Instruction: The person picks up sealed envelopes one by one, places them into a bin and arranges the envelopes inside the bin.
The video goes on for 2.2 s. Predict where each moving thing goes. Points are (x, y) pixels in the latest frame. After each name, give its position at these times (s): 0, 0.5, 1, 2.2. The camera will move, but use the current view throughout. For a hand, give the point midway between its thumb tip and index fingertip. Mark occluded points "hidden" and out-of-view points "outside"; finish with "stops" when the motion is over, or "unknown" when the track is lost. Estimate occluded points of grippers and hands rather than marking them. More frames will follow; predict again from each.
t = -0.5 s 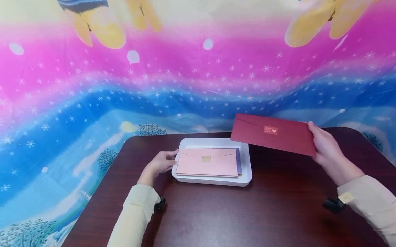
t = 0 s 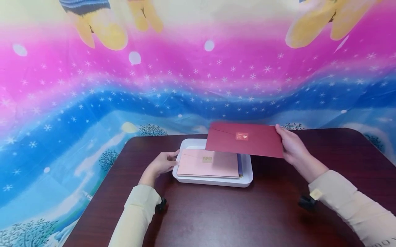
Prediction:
dark red envelope with heart sticker: (244, 140) (226, 146) (213, 156) hidden
right hand: (274, 126) (255, 131) (242, 140) unknown

